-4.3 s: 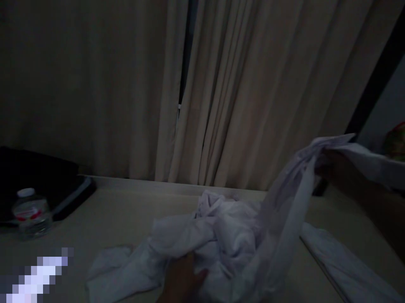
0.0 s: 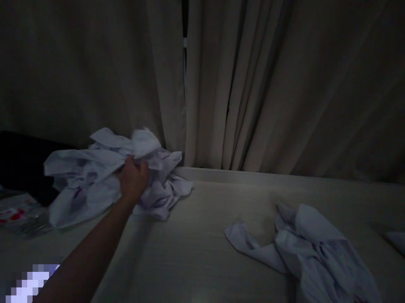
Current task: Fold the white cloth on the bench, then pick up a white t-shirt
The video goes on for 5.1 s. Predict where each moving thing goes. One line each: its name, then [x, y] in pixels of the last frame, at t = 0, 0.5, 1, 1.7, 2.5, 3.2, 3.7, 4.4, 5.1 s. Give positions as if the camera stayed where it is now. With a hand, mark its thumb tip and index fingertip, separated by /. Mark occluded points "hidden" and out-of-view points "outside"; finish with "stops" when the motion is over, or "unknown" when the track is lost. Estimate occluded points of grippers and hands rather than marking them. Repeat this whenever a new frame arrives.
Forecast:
crumpled pile of white clothes: [120, 177] [111, 188] stops
left hand: [149, 170]/[140, 165] [225, 252]/[219, 242] outside outside unknown

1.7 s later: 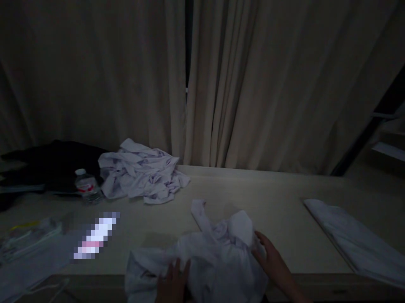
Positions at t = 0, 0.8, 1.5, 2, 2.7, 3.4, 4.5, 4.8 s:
white shirt: [209, 263] [208, 272] [208, 280] [201, 298] [199, 277] [210, 267] [276, 257] [263, 242]

